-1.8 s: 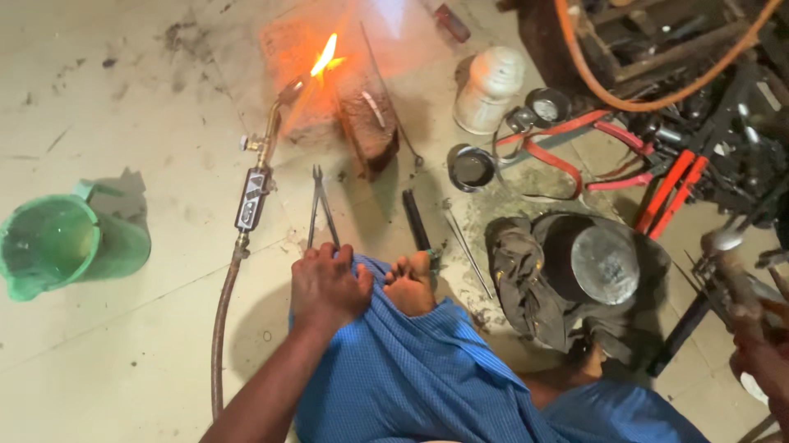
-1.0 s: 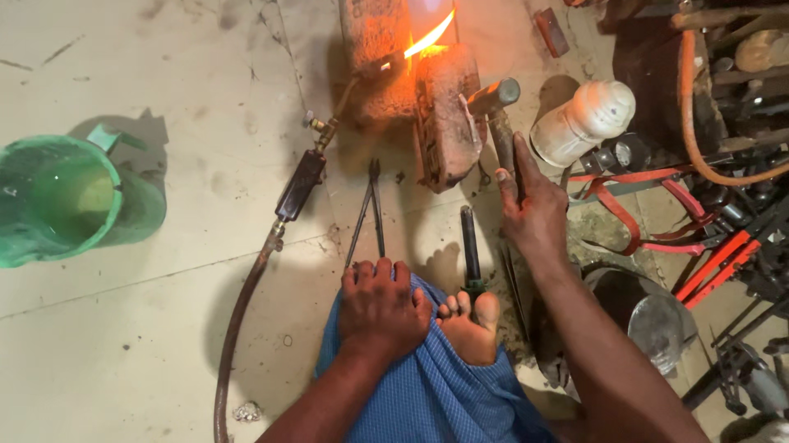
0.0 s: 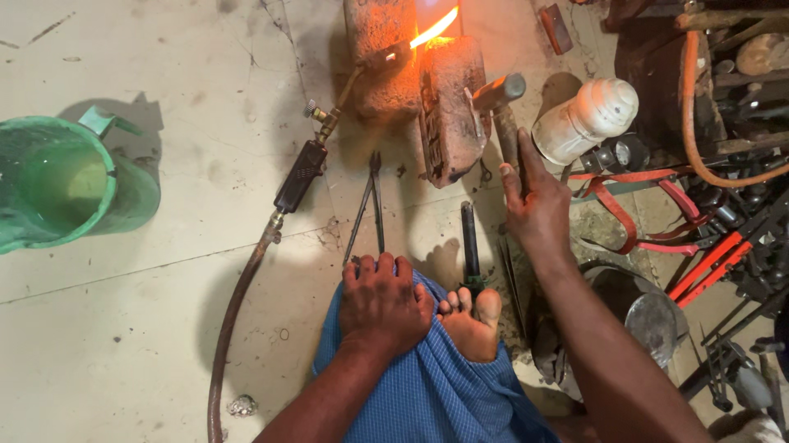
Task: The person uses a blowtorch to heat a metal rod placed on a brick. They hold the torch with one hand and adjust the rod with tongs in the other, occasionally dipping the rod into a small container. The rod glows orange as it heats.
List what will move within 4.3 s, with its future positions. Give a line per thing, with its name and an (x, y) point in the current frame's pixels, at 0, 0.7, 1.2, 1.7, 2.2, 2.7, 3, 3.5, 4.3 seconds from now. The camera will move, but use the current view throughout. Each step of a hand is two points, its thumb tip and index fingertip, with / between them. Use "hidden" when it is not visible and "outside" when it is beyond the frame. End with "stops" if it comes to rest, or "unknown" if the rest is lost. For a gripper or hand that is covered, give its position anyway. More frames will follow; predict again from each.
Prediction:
wooden-handled hammer: (510, 150) (516, 152) (524, 156) (521, 357) (522, 367) stops
steel tweezers: (512, 289) (512, 289) (512, 289) (512, 289) (510, 276) (560, 255) (661, 197) (650, 163) (529, 242)
small round tin of white powder: (626, 151) (626, 151) (626, 151) (626, 151) (626, 151) (626, 151) (626, 151) (638, 163) (507, 224)
right hand: (504, 167)/(524, 130) (508, 170)/(527, 132) (514, 174)/(534, 138) (515, 350)/(502, 330) (521, 316)/(521, 297) (561, 283)/(554, 278) (656, 212)/(662, 217) (631, 177)/(635, 181) (522, 259)/(532, 236)

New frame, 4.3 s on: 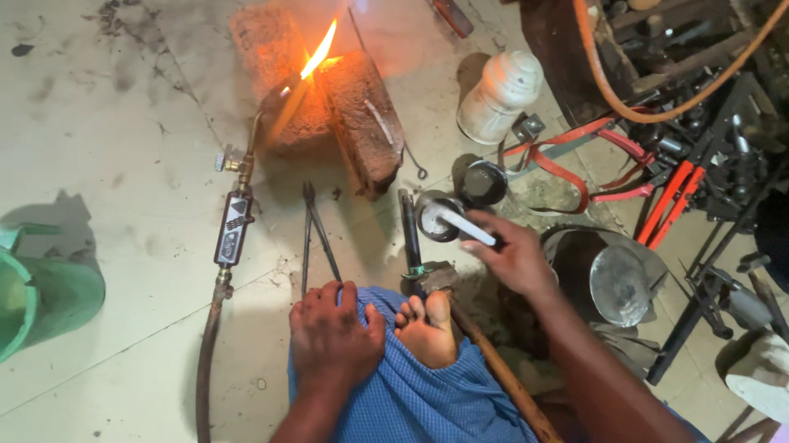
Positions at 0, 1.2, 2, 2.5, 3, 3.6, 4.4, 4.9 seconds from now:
steel tweezers: (469, 228) (483, 231) (454, 232) (456, 232) (447, 231) (446, 234) (438, 240) (495, 201)
right hand: (468, 246)/(472, 219) (513, 241)/(510, 231) (489, 243)/(481, 232) (490, 243)/(482, 234) (477, 243)/(476, 231) (473, 241)/(472, 230) (469, 243)/(469, 234) (524, 206)/(528, 199)

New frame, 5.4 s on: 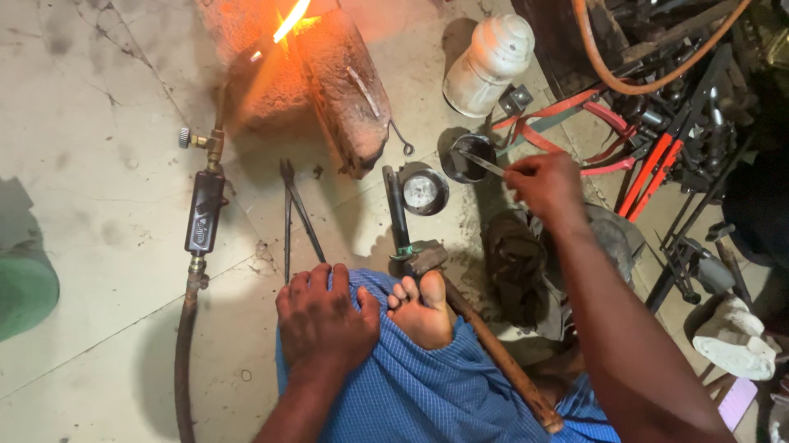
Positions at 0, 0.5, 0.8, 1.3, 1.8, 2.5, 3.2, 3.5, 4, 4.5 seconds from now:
steel tweezers: (488, 165) (427, 92) (404, 96) stops
right hand: (507, 177)/(507, 173) (458, 103)/(457, 92) (437, 104)/(434, 95) stops

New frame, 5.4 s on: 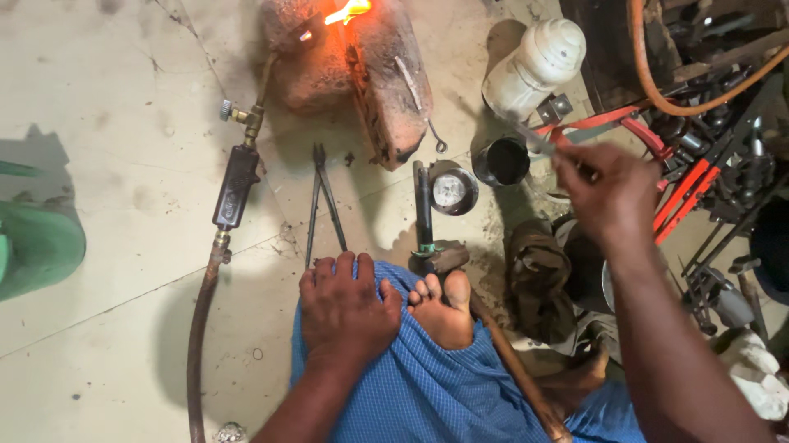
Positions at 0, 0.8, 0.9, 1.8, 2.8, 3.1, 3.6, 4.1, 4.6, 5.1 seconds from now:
steel tweezers: (538, 139) (470, 198) (470, 198) (528, 176) (457, 82) (459, 84) (460, 83) (463, 79) (448, 81) (452, 84)
right hand: (558, 159)/(564, 147) (489, 216)/(487, 208) (487, 212)/(486, 206) (544, 187)/(544, 178) (489, 97)/(484, 94) (490, 99)/(481, 91) (497, 100)/(485, 89) (497, 91)/(492, 88) (478, 90)/(483, 93) (488, 95)/(483, 92)

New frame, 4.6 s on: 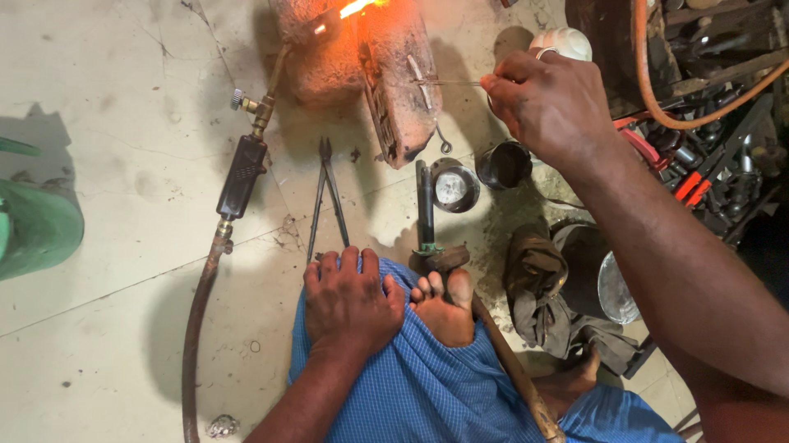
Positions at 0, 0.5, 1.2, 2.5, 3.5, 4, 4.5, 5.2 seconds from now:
steel tweezers: (459, 82) (463, 85) (532, 179) hidden hidden hidden hidden (547, 315)
gas blowtorch with hose: (243, 174) (243, 174) (243, 174) (369, 269) (352, 267) (348, 273) (349, 275) (311, 285)
long thin metal rod with loop end: (432, 73) (432, 73) (432, 73) (432, 73) (432, 73) (432, 73) (432, 73) (421, 44)
left hand: (387, 282)/(366, 265) (390, 281)/(368, 263) (352, 257)/(312, 211) (455, 298)/(450, 286) (435, 310)/(431, 276) (418, 313)/(413, 288) (419, 303)/(408, 286) (396, 294)/(357, 246)
right hand: (488, 92)/(493, 95) (497, 97)/(493, 94) (552, 196)/(557, 188) (425, 206)/(430, 199) (406, 229)/(415, 196) (408, 237)/(417, 213) (401, 243)/(414, 209) (433, 140)/(439, 126)

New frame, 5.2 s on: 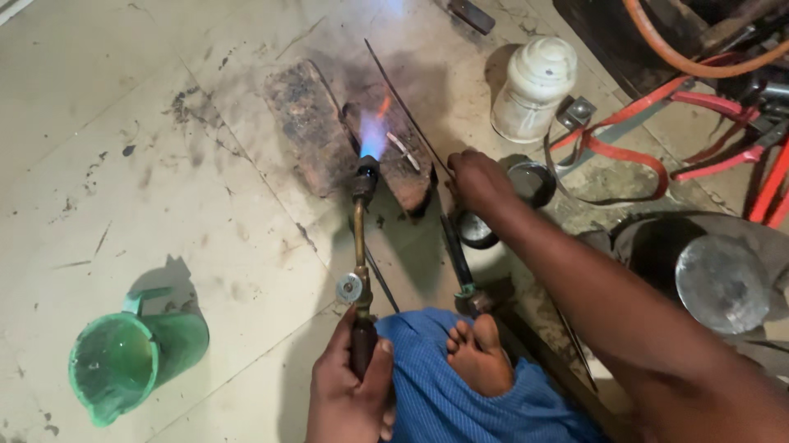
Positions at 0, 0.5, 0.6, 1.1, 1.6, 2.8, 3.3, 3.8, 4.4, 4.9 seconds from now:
gas blowtorch with hose: (362, 338) (368, 330) (367, 329) (370, 335) (385, 321) (381, 328) (383, 331) stops
long thin metal rod with loop end: (408, 116) (409, 113) (410, 107) (459, 103) hidden (536, 200) (514, 207) stops
left hand: (389, 340)/(365, 303) (389, 336)/(371, 294) (386, 336)/(369, 296) (391, 342)/(378, 307) (415, 344)/(419, 324) (405, 352)/(404, 344) (401, 352)/(400, 348) (399, 357)/(398, 322) (397, 358)/(399, 331) (398, 357)/(400, 339)
right hand: (452, 184)/(454, 169) (456, 169)/(452, 160) (459, 165)/(455, 155) (493, 147)/(494, 144) (427, 329)/(430, 260) (630, 272)/(616, 240) (624, 283)/(593, 241) (607, 268)/(585, 236) stops

